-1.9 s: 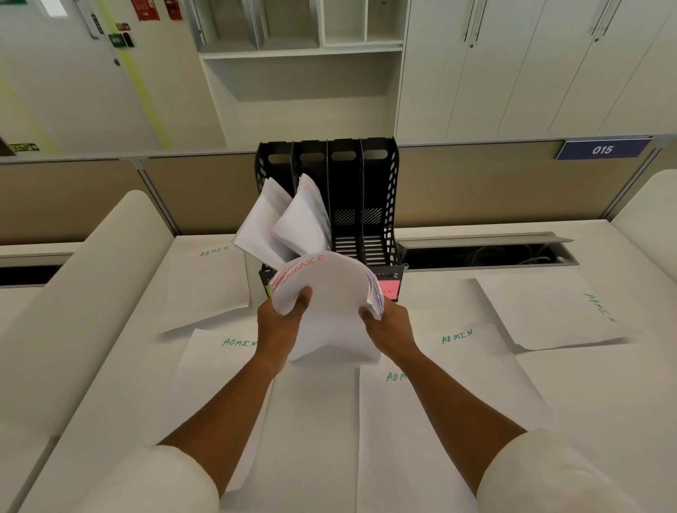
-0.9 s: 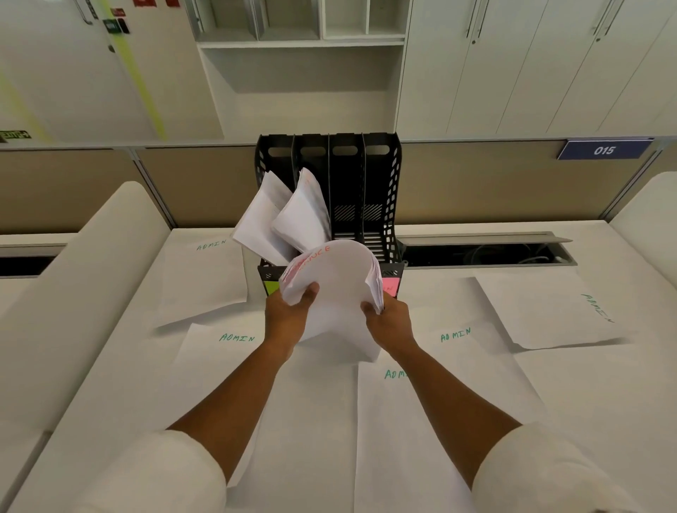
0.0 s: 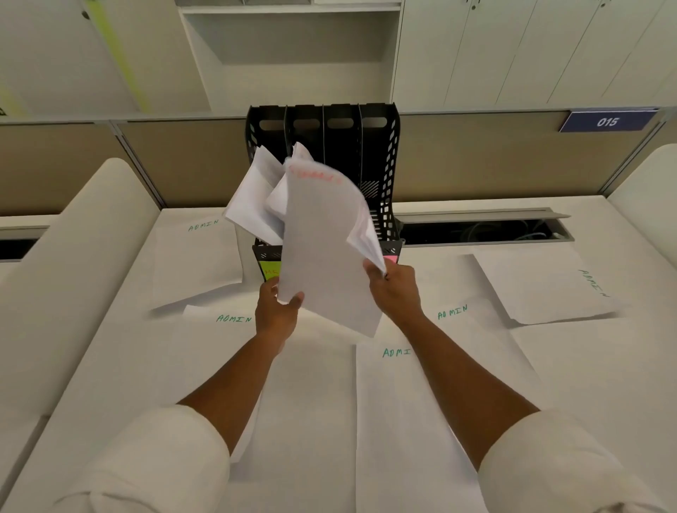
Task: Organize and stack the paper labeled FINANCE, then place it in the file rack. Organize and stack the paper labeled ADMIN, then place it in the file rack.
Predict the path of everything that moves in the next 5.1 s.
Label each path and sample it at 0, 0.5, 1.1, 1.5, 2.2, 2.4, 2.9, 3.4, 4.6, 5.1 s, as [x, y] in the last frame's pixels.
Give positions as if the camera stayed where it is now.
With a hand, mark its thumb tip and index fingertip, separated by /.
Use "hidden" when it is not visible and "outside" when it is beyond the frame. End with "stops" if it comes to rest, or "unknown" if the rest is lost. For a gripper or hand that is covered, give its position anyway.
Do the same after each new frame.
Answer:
stack of white papers labeled FINANCE: [329, 245] [372, 177] [356, 162] [343, 169] [334, 191] stops
white sheet labeled ADMIN: [196, 258] [196, 258] [196, 258] [196, 258] [196, 258] [196, 258] [192, 258] [214, 277] [285, 330] [338, 326]
white sheet labeled ADMIN: [201, 365] [201, 365] [201, 365] [201, 365] [201, 365] [201, 365] [201, 365] [201, 365] [236, 400] [268, 375]
left hand: [302, 291]/[279, 279] [345, 332]/[338, 332] [360, 347]/[355, 347] [352, 343]/[353, 348] [301, 289]/[304, 290] [261, 283]/[262, 281] [238, 288]/[232, 265] [259, 298]/[261, 299] [236, 335]/[218, 327] [266, 336]/[261, 336]
right hand: [368, 263]/[370, 279] [390, 210]/[383, 214] [365, 195]/[358, 195] [345, 202]/[342, 199] [328, 208]/[343, 206] [298, 230]/[298, 231] [259, 308]/[263, 311] [265, 282]/[264, 290] [337, 325]/[328, 321] [387, 324]/[386, 323]

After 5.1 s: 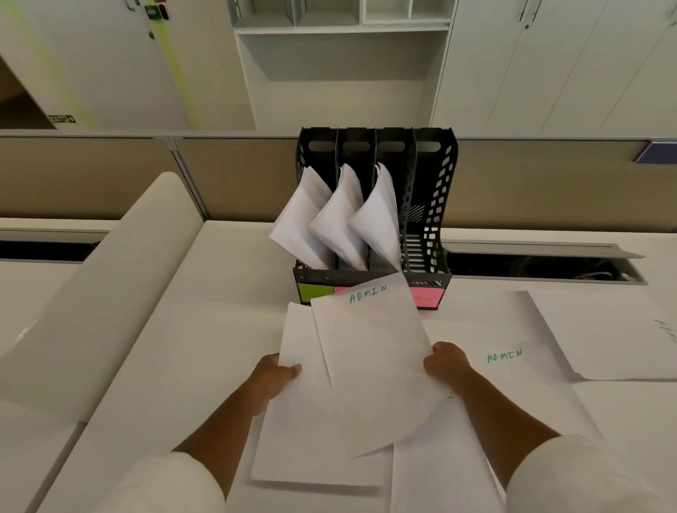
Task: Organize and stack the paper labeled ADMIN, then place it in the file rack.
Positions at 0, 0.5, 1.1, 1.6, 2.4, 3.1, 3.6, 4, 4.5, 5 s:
white sheet labeled ADMIN: [376, 360] [350, 393] [329, 412] [336, 411] hidden hidden hidden hidden hidden hidden
white sheet labeled ADMIN: [439, 465] [439, 465] [439, 465] [450, 471] [376, 421] [380, 417] [385, 414] [388, 414] [375, 398] hidden
white sheet labeled ADMIN: [529, 397] [529, 397] [529, 397] [529, 397] [529, 397] [529, 397] [522, 407] [526, 410] [432, 422] [433, 409]
left hand: [302, 365]/[295, 363] [323, 374]/[312, 369] [303, 388]/[300, 378] [315, 387]/[309, 377] [343, 341]/[344, 354] [352, 369]/[349, 370] [344, 377]/[352, 371] [350, 372]/[351, 369] [369, 368]/[368, 366] [407, 372]/[394, 364]
right hand: [431, 364]/[429, 362] [404, 418]/[409, 407] [427, 403]/[404, 376] [423, 370]/[421, 372] [379, 333]/[377, 332] [449, 356]/[478, 355] [456, 369]/[478, 368] [473, 374]/[476, 378] [419, 379]/[415, 385] [431, 357]/[429, 356]

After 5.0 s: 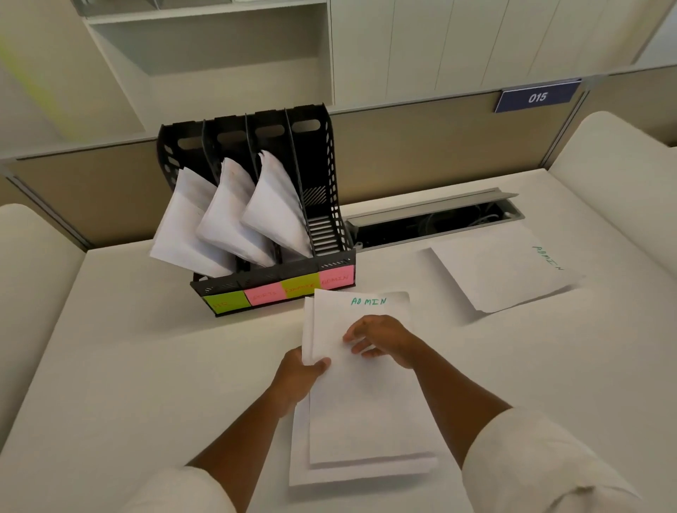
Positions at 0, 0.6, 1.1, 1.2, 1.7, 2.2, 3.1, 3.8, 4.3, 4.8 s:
white sheet labeled ADMIN: [368, 381] [395, 369] [405, 362] [405, 363] [372, 387] [317, 448] hidden hidden hidden hidden
white sheet labeled ADMIN: [500, 265] [500, 265] [504, 265] [501, 268] [420, 282] [365, 366] [343, 390] [337, 391] [323, 354] [317, 279]
left hand: [330, 356]/[320, 351] [349, 353]/[347, 343] [358, 349]/[356, 338] [358, 350]/[354, 338] [324, 365]/[323, 352] [289, 337]/[284, 352] [296, 378]/[294, 368] [299, 356]/[296, 354] [293, 324]/[283, 325] [297, 277]/[285, 271]
right hand: [349, 335]/[347, 334] [462, 305]/[473, 292] [471, 303]/[473, 297] [464, 303]/[467, 298] [403, 329]/[401, 331] [382, 431]/[371, 421] [418, 345]/[418, 343] [374, 323]/[391, 319] [351, 320]/[356, 316] [339, 275]/[351, 273]

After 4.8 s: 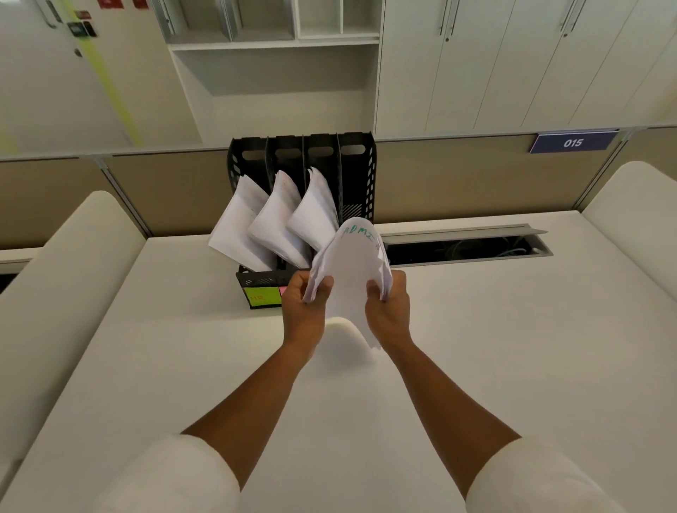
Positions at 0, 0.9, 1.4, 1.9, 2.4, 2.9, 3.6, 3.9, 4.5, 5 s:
white sheet labeled ADMIN: [349, 280] [334, 294] [338, 300] [351, 286] [370, 298] [366, 292] [357, 292] [346, 292] [357, 219] [378, 189]
left hand: [333, 274]/[325, 267] [271, 248]/[280, 254] [305, 252]/[281, 246] [326, 281]/[319, 276] [355, 297]/[338, 284] [338, 293]/[333, 289] [328, 291]/[319, 286] [317, 296]/[309, 292] [307, 305]/[301, 301] [329, 329]/[316, 317]
right hand: [369, 280]/[380, 279] [366, 293]/[374, 278] [373, 291]/[378, 281] [379, 283]/[384, 271] [387, 297]/[395, 288] [397, 300]/[404, 286] [389, 296]/[392, 286] [378, 306]/[380, 309] [400, 246]/[394, 255] [401, 219]/[395, 225]

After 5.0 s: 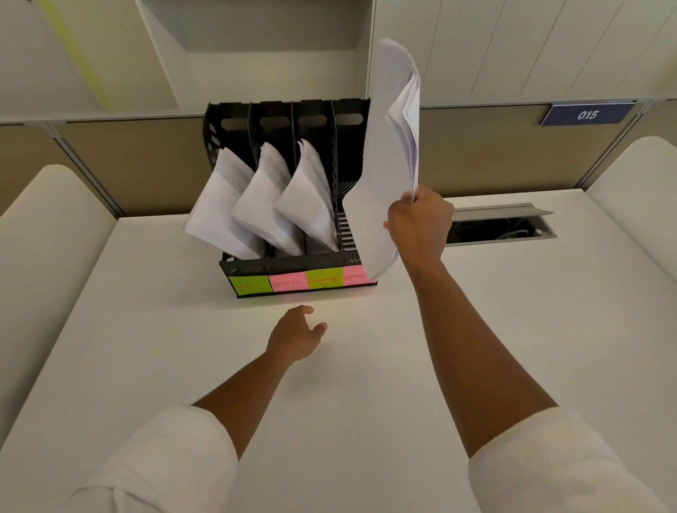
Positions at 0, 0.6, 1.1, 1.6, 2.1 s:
white sheet labeled ADMIN: [383, 169] [356, 162] [351, 173] [348, 192] [345, 197]
left hand: [324, 321]/[310, 307] [322, 329]/[301, 299] [324, 327]/[306, 297] [323, 324]/[302, 298] [317, 298]/[298, 272]
right hand: [408, 204]/[400, 210] [373, 200]/[369, 205] [364, 214]/[358, 212] [358, 220]/[365, 219] [342, 255]/[347, 245]

